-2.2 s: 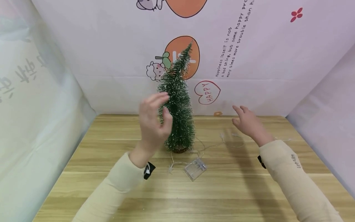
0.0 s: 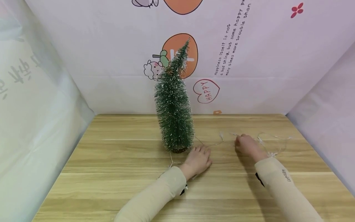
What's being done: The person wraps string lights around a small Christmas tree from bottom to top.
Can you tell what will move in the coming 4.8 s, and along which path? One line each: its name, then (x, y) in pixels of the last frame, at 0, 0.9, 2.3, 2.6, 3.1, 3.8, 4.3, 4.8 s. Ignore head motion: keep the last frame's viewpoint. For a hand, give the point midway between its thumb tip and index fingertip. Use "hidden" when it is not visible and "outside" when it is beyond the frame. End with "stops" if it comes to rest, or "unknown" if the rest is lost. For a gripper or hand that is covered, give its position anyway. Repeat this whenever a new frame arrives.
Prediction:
snowflake string lights with clear battery box: (222, 138) (219, 137) (222, 122) (220, 121) (223, 125) (216, 120) (224, 131) (226, 128)
left hand: (215, 155) (215, 155) (223, 117) (222, 121) (223, 118) (220, 114) (224, 120) (234, 112)
right hand: (240, 146) (241, 134) (229, 113) (226, 115) (225, 126) (252, 118) (265, 101) (259, 90)

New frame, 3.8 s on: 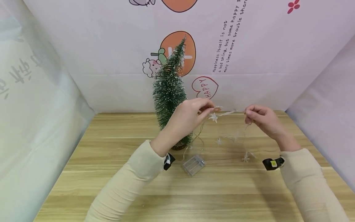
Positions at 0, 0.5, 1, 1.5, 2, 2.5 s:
snowflake string lights with clear battery box: (214, 117) (221, 127) (223, 124) (222, 118) (223, 117) (227, 104)
left hand: (217, 110) (222, 117) (231, 108) (235, 97) (243, 87) (248, 68)
right hand: (249, 114) (261, 97) (255, 86) (251, 78) (254, 76) (240, 93)

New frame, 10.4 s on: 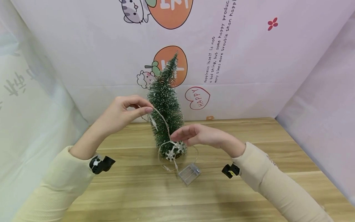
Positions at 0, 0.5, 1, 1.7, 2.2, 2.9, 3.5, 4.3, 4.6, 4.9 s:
snowflake string lights with clear battery box: (169, 136) (174, 133) (180, 120) (177, 129) (181, 130) (183, 131) (194, 141) (218, 131) (218, 132) (215, 123)
left hand: (156, 110) (148, 110) (143, 117) (148, 117) (152, 120) (169, 127) (203, 124) (233, 120) (229, 113) (228, 101)
right hand: (181, 141) (192, 141) (204, 121) (212, 106) (237, 91) (260, 70) (260, 56) (255, 55) (253, 68) (245, 91)

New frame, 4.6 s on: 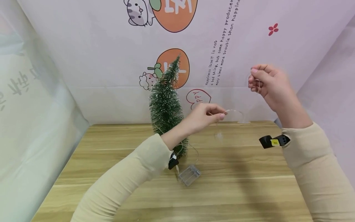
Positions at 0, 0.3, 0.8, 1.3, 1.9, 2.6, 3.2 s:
snowflake string lights with clear battery box: (219, 133) (215, 125) (212, 116) (209, 108) (187, 130) (187, 129) (188, 125)
left hand: (230, 115) (228, 103) (228, 92) (228, 82) (219, 73) (209, 45) (192, 37)
right hand: (254, 71) (245, 94) (238, 102) (241, 100) (252, 82) (249, 77) (248, 60)

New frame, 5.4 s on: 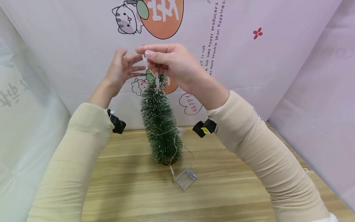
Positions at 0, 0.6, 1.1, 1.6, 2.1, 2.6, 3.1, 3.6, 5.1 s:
snowflake string lights with clear battery box: (173, 128) (172, 131) (172, 132) (170, 133) (165, 129) (168, 133) stops
left hand: (139, 50) (139, 60) (143, 71) (140, 74) (137, 74) (134, 72) (135, 76) (137, 91) (146, 85)
right hand: (146, 53) (135, 92) (138, 114) (148, 129) (163, 131) (179, 118) (192, 105) (213, 90) (196, 62)

